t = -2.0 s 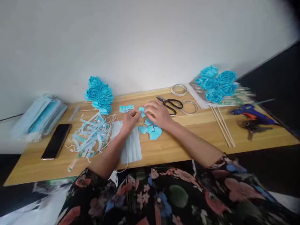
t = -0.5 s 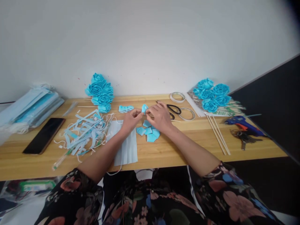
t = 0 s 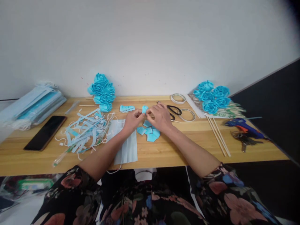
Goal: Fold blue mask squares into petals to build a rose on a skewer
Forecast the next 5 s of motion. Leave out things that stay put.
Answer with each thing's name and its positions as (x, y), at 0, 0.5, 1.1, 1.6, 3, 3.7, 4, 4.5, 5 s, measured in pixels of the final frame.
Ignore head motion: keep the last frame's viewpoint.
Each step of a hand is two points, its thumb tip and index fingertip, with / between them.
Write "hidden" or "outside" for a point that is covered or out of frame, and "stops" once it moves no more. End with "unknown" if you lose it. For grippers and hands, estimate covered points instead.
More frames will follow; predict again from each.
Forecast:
left hand: (145, 114)/(143, 117) (143, 114)/(141, 117) (144, 113)/(142, 118) (144, 113)/(142, 118) (144, 112)/(141, 120) (145, 113)/(140, 121) (145, 113)/(139, 121) (144, 113)/(138, 121) (141, 110)/(139, 117)
right hand: (147, 114)/(147, 115) (147, 114)/(146, 113) (147, 112)/(147, 114) (148, 110)/(147, 113) (148, 109)/(148, 113) (148, 112)/(147, 115) (148, 111)/(148, 115) (148, 110)/(147, 114) (153, 104)/(151, 109)

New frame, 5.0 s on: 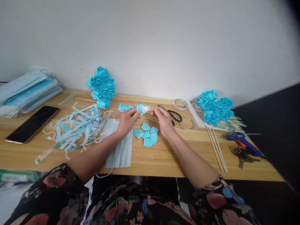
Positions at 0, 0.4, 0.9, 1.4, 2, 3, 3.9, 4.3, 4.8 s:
blue and white mask fabric square: (143, 109) (146, 111) (146, 113) (145, 115) (147, 115) (143, 118) (144, 115) (141, 117) (144, 119)
left hand: (141, 111)/(138, 118) (145, 113)/(141, 120) (144, 111)/(141, 117) (144, 114)/(141, 119) (149, 119)/(144, 107) (142, 114)/(141, 114) unknown
right hand: (154, 107)/(151, 112) (154, 107)/(149, 105) (148, 114)/(147, 107) (146, 115)/(145, 106) (148, 116)/(146, 108) (144, 121)/(141, 113) (144, 119)/(143, 114) (145, 118)/(142, 113) (146, 117)/(147, 121)

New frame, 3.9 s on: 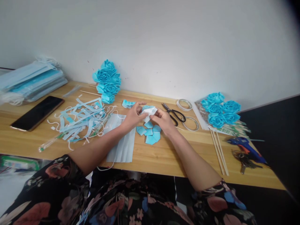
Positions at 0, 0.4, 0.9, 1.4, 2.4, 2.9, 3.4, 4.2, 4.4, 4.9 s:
blue and white mask fabric square: (149, 112) (146, 115) (148, 117) (147, 118) (149, 116) (147, 120) (144, 116) (148, 122) (148, 120) (146, 117)
right hand: (149, 116)/(148, 111) (149, 115)/(147, 110) (150, 114)/(151, 119) (149, 115)/(152, 121) (151, 113)/(154, 119) (149, 116)/(156, 122) (155, 110)/(150, 114) (151, 114)/(152, 116) (152, 112)/(152, 116) (149, 113)/(152, 118)

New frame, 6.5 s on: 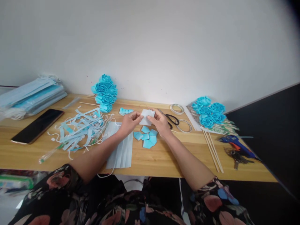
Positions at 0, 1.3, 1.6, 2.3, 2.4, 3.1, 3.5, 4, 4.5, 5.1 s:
blue and white mask fabric square: (147, 117) (143, 119) (144, 120) (145, 121) (145, 121) (146, 122) (146, 121) (146, 123) (145, 120) (145, 120)
right hand: (148, 116)/(147, 109) (149, 120)/(147, 121) (150, 116)/(148, 114) (148, 118)/(146, 119) (148, 118)/(146, 118) (150, 119)/(148, 107) (151, 119)/(148, 106) (151, 119)/(147, 107) (151, 118)/(147, 107) (150, 119)/(145, 110)

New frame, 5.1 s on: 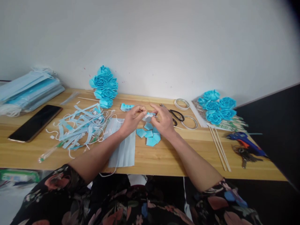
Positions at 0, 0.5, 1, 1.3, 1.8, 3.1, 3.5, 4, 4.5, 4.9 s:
blue and white mask fabric square: (149, 117) (147, 115) (148, 116) (146, 119) (144, 117) (144, 111) (149, 114) (149, 118) (142, 109) (143, 110)
left hand: (146, 112)/(145, 114) (145, 109)/(143, 111) (149, 114)/(147, 111) (145, 110)/(143, 113) (143, 108)/(141, 112) (145, 110)/(142, 112) (150, 114)/(145, 118) (150, 113)/(150, 112) (143, 107)/(143, 108) (143, 107)/(144, 108)
right hand: (154, 115)/(148, 105) (154, 115)/(151, 103) (152, 114)/(151, 103) (150, 115)/(150, 105) (149, 116)/(149, 106) (151, 113)/(150, 116) (155, 110)/(154, 111) (152, 113)/(149, 111) (155, 113)/(149, 106) (151, 115)/(147, 111)

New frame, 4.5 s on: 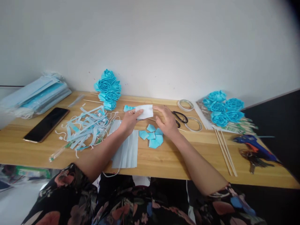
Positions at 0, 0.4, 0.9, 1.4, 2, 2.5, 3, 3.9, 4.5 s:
blue and white mask fabric square: (144, 112) (145, 112) (148, 113) (148, 111) (152, 111) (147, 110) (147, 111) (148, 112) (152, 113)
left hand: (145, 110)/(146, 110) (145, 110)/(147, 111) (147, 109)/(150, 113) (150, 114)/(148, 108) (150, 115)/(148, 106) (147, 112)/(145, 116) (149, 114)/(147, 119) (153, 118)/(149, 121) (150, 113)/(147, 118)
right hand: (158, 116)/(152, 109) (153, 118)/(149, 114) (153, 115)/(153, 116) (154, 115)/(153, 116) (153, 116)/(154, 106) (159, 115)/(156, 104) (152, 118)/(149, 118) (154, 114)/(154, 114) (150, 119)/(150, 114)

